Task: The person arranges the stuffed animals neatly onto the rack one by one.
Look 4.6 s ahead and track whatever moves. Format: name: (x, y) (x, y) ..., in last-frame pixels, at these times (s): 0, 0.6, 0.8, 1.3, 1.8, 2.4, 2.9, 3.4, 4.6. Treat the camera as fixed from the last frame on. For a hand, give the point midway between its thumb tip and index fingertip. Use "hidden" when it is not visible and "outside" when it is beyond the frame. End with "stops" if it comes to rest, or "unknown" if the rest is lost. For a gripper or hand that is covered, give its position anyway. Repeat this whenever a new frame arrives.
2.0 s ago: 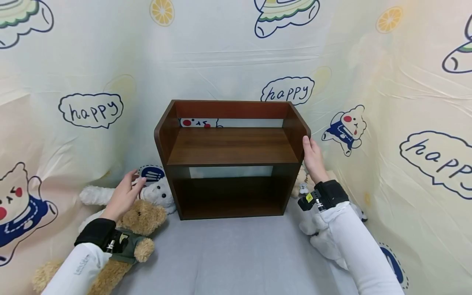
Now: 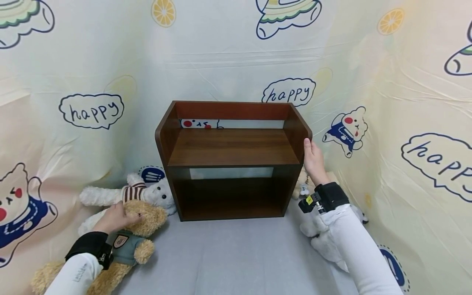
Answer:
brown teddy bear in a green shirt: (126, 246) (128, 246) (129, 246) (131, 246) (131, 248) (131, 249) (132, 250) (135, 248) (139, 246)
left hand: (126, 213) (127, 215) (127, 215) (131, 218) (127, 229) (126, 232) (128, 233) (127, 233) (140, 219)

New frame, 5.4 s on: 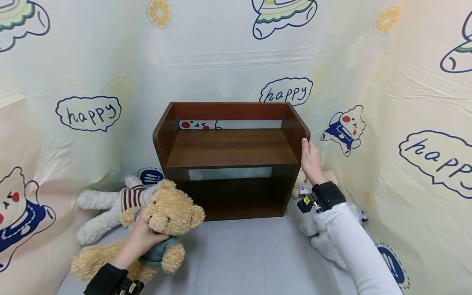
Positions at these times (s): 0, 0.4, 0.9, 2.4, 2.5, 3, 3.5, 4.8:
brown teddy bear in a green shirt: (155, 248) (167, 245) (182, 239) (205, 222) (206, 221) (206, 215) (209, 209) hidden
left hand: (158, 218) (167, 215) (178, 209) (186, 198) (185, 198) (184, 195) (185, 193) unknown

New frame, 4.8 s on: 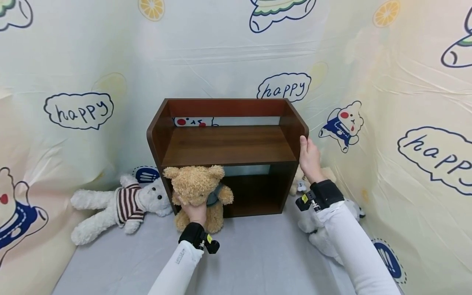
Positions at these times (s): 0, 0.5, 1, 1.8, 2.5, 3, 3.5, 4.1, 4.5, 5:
brown teddy bear in a green shirt: hidden (208, 195) (209, 192) (210, 185) (209, 182) (210, 180) (210, 179) (210, 178) (208, 178) (205, 178)

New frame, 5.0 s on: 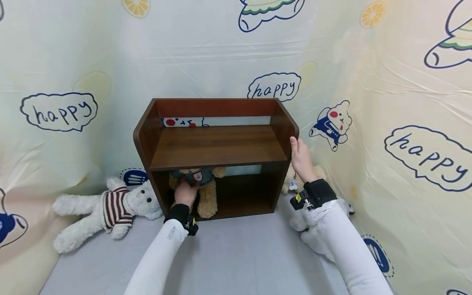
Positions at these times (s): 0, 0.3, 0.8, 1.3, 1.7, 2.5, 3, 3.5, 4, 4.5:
left hand: (186, 181) (186, 186) (191, 190) (193, 207) (193, 214) (183, 228) (172, 233) (158, 232) (150, 230) (142, 226)

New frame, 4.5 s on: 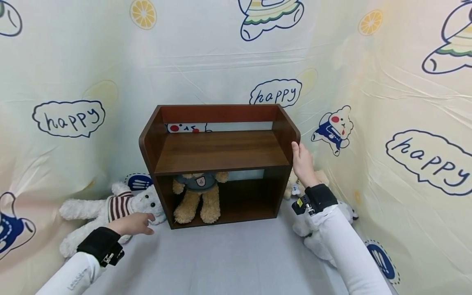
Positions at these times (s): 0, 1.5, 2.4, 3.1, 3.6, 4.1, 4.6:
left hand: (146, 229) (134, 209) (131, 205) (134, 201) (133, 202) (133, 208) (130, 210)

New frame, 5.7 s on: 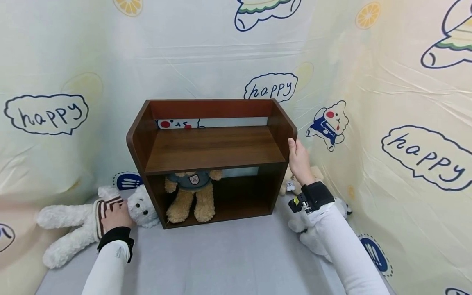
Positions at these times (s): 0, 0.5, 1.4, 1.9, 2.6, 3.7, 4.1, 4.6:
white teddy bear in a striped sweater: (107, 216) (108, 215) (102, 216) (102, 215) (98, 212) (98, 206) (95, 201) (101, 202)
left hand: (120, 211) (118, 211) (114, 211) (110, 204) (97, 201) (76, 192) (68, 189) (74, 189)

